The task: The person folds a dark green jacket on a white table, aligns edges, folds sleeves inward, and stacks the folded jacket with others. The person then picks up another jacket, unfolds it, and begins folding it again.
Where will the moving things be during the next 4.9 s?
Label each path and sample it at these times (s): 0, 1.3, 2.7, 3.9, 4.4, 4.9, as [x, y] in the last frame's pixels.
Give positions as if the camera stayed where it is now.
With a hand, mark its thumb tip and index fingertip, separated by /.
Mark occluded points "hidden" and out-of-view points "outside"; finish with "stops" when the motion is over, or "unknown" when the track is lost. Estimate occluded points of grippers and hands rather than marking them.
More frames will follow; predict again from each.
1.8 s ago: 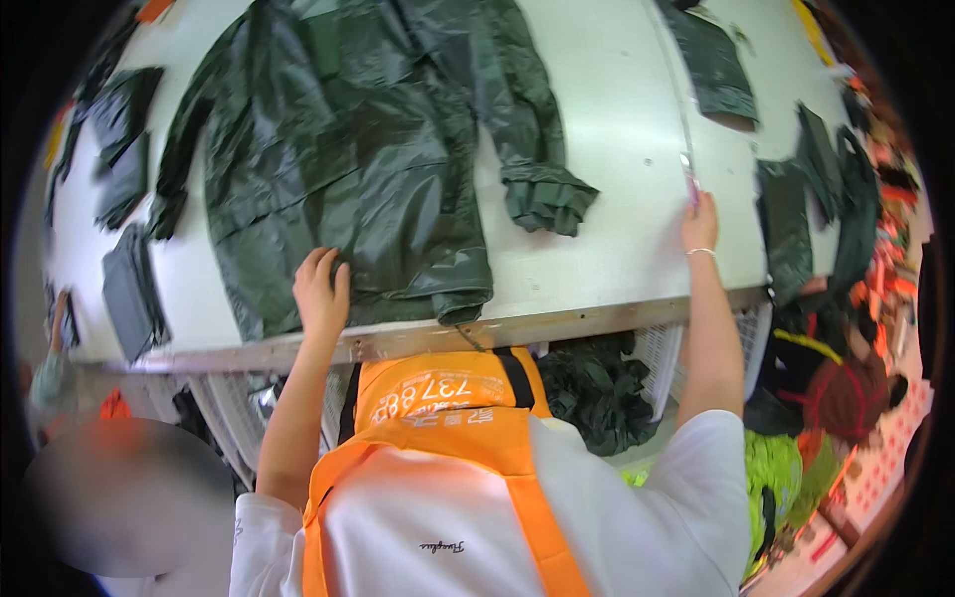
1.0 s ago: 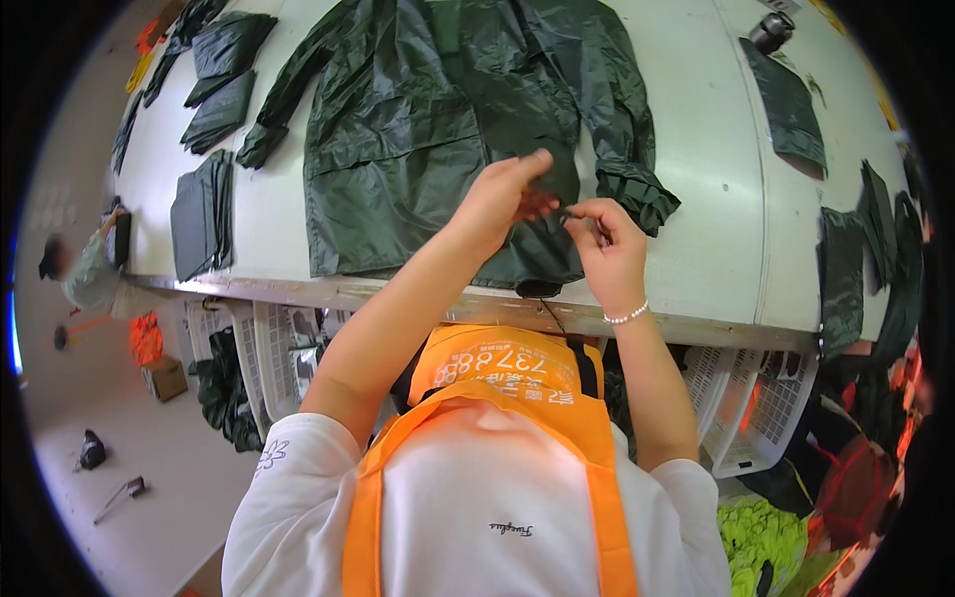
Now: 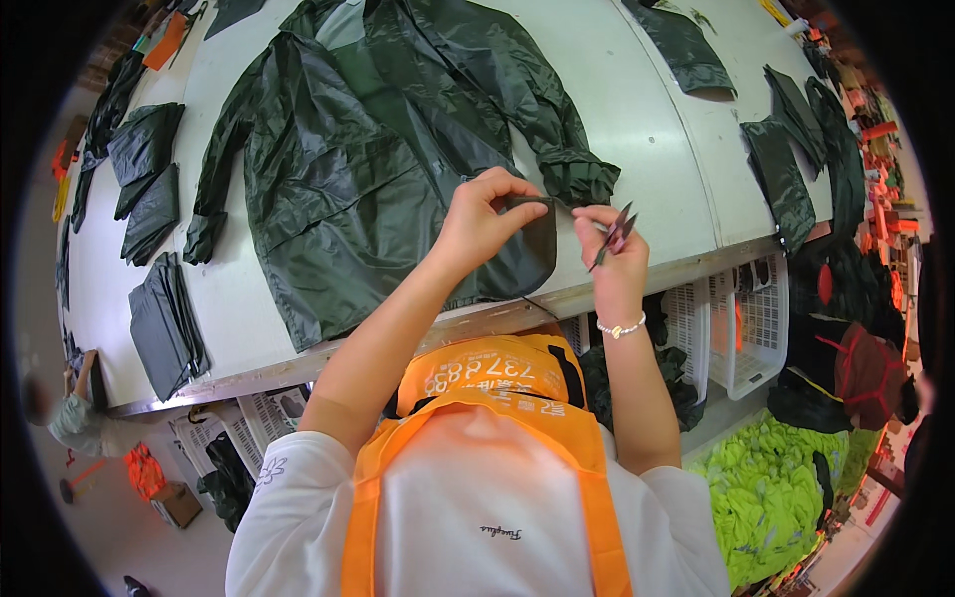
dark green rain jacket: [391, 167] [389, 171] [407, 161] [441, 142] stops
small pink thread snips: [616, 231] [594, 202] [585, 166] [593, 161] [588, 160] [580, 162]
left hand: [538, 213]/[533, 200] [532, 209]/[530, 206] [487, 178]/[500, 170] [556, 167]/[558, 163] [546, 151]/[541, 153] [549, 148]/[543, 150]
right hand: [576, 219]/[574, 215] [574, 192]/[567, 194] [556, 170]/[552, 142] [576, 163]/[577, 155] [586, 165]/[586, 161] [576, 168]/[580, 160]

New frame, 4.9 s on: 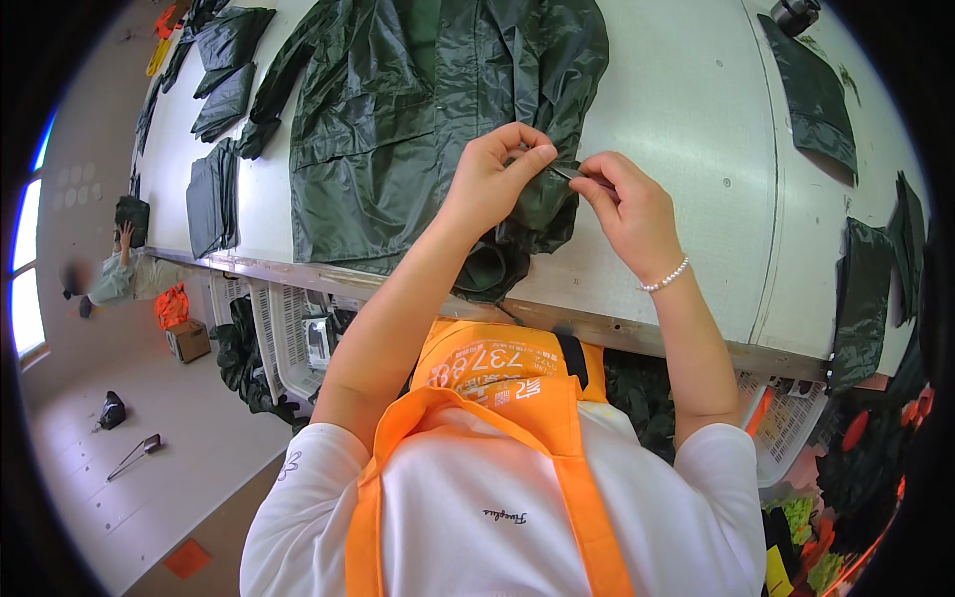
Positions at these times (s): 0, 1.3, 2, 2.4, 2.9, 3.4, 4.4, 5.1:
dark green rain jacket: [425, 122] [413, 119] [439, 90] [437, 109] [445, 119] [394, 133] [333, 127] [275, 153]
small pink thread snips: [585, 179] [678, 163] [735, 272] [692, 283] [666, 272] [738, 295] hidden [270, 166]
left hand: [549, 152]/[547, 151] [556, 142]/[558, 124] [545, 195]/[539, 184] [611, 244]/[619, 234] [613, 248]/[611, 249] [624, 333]/[650, 301] [265, 172]/[259, 167] [256, 175]/[259, 147]
right hand: [574, 186]/[589, 176] [601, 164]/[621, 177] [701, 251]/[722, 265] [667, 274]/[693, 262] [658, 277]/[668, 268] [713, 276]/[720, 252] [328, 197]/[336, 184] [268, 177]/[266, 167]

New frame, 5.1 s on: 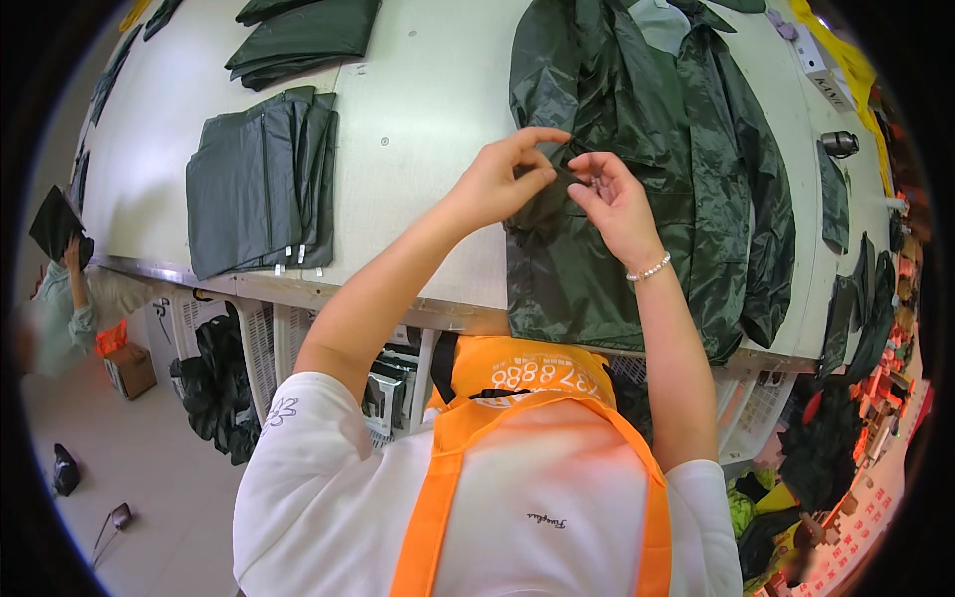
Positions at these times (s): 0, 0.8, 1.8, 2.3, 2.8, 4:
left hand: [542, 178]/[558, 138] [558, 188]/[563, 185] [554, 157]/[551, 159] [546, 154]/[548, 156] [550, 152]/[548, 158] [597, 85]/[594, 104]
right hand: [570, 191]/[567, 174] [576, 169]/[582, 169] [572, 188]/[583, 181] [570, 185]/[582, 178] [565, 181]/[579, 178] [584, 199]/[597, 190]

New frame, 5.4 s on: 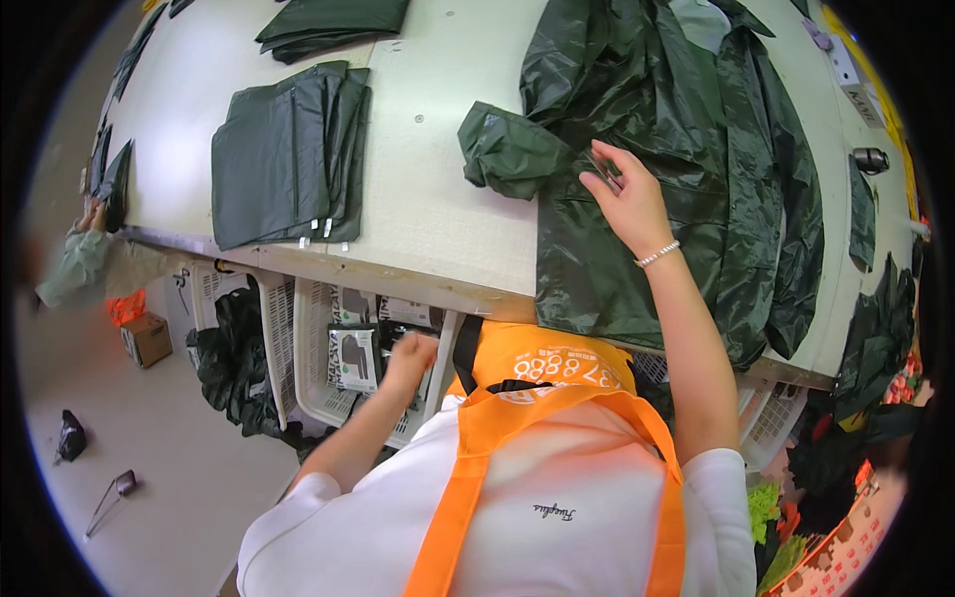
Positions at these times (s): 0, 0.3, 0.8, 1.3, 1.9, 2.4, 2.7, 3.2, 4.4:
dark green rain jacket: [668, 172] [666, 168] [687, 179] [697, 178] [709, 190] [711, 195] [713, 197] [718, 199] [712, 214]
small pink thread snips: [604, 170] [538, 129] [661, 151] [600, 184] [712, 218] [715, 264] [687, 271] [667, 252] [830, 308]
left hand: [439, 346]/[436, 354] [452, 417]/[448, 420] [538, 78]/[559, 76] [571, 115]/[562, 94] [590, 151]/[584, 151] [586, 182]/[595, 162] [597, 204]/[609, 198] [608, 218]/[609, 214] [672, 324]/[664, 325]
right hand: [586, 175]/[597, 144] [520, 147]/[540, 124] [629, 134]/[648, 140] [575, 172]/[594, 172] [640, 206]/[669, 220] [663, 236]/[684, 253] [645, 242]/[667, 224] [644, 250]/[659, 242] [820, 306]/[825, 307]

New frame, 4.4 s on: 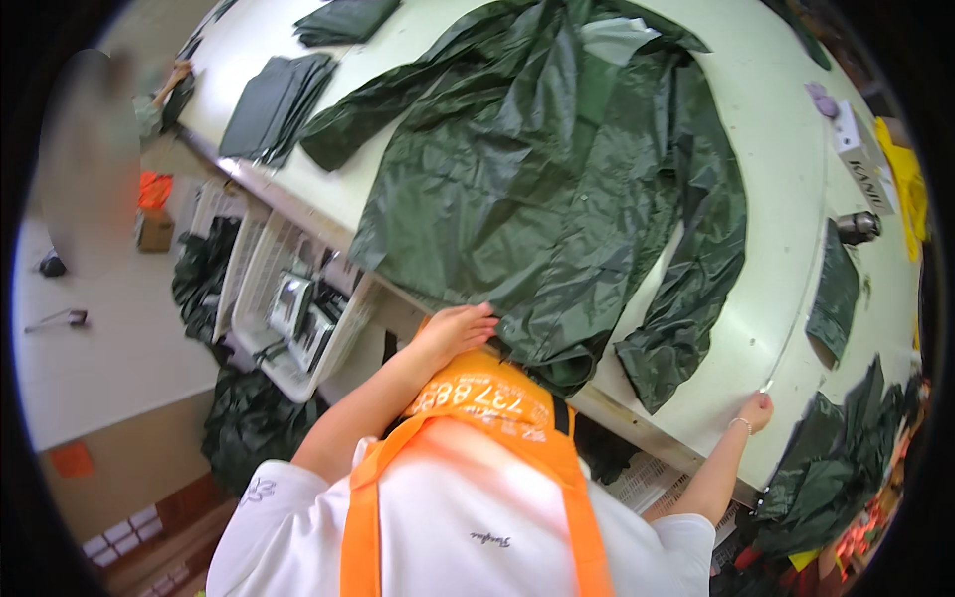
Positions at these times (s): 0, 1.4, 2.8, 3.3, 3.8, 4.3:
dark green rain jacket: [545, 194] [530, 172] [532, 215] stops
left hand: [481, 303]/[488, 312] [430, 257]/[440, 242] [508, 328]/[511, 327] [510, 308]/[516, 318] [496, 301]/[501, 307] [487, 310]/[491, 311]
right hand: [758, 391]/[766, 396] [537, 345]/[553, 314] [517, 334]/[533, 340] [513, 317]/[506, 326] [503, 334]/[500, 339] [493, 330]/[493, 332]

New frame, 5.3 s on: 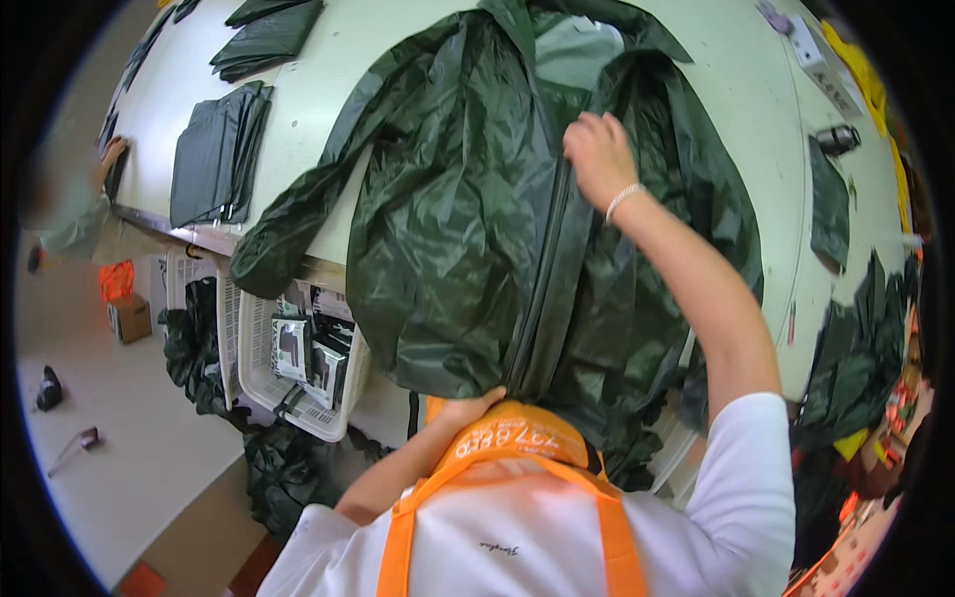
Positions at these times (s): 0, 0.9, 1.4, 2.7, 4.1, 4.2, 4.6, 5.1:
dark green rain jacket: [537, 231] [535, 175] [540, 153] [544, 145] [534, 176] [531, 183] [545, 195] [564, 162]
left hand: [511, 390]/[484, 361] [462, 5]/[471, 17] outside [564, 61]/[553, 72] [449, 210]/[426, 167] [406, 214]/[385, 171] [440, 99]/[433, 64] [576, 167]/[551, 170]
right hand: [575, 151]/[570, 143] [628, 23]/[633, 39] [642, 17]/[643, 21] [567, 71]/[568, 67] [602, 216]/[615, 205] [648, 254]/[675, 237] [712, 213]/[736, 203] [592, 182]/[599, 180]

